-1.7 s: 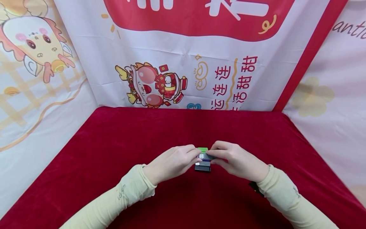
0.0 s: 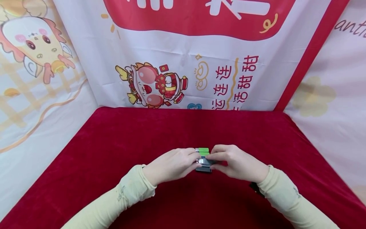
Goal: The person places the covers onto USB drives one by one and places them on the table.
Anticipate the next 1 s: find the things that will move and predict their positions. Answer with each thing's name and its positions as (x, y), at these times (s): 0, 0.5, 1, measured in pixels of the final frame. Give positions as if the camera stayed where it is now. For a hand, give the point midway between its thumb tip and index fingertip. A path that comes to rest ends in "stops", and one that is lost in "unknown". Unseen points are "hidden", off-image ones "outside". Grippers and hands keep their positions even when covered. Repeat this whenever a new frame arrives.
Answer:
dark gray USB drive: (207, 162) (208, 163) (202, 175)
clear USB cover: (201, 161) (201, 163) (197, 175)
left hand: (197, 163) (193, 163) (190, 159)
right hand: (205, 165) (207, 168) (203, 178)

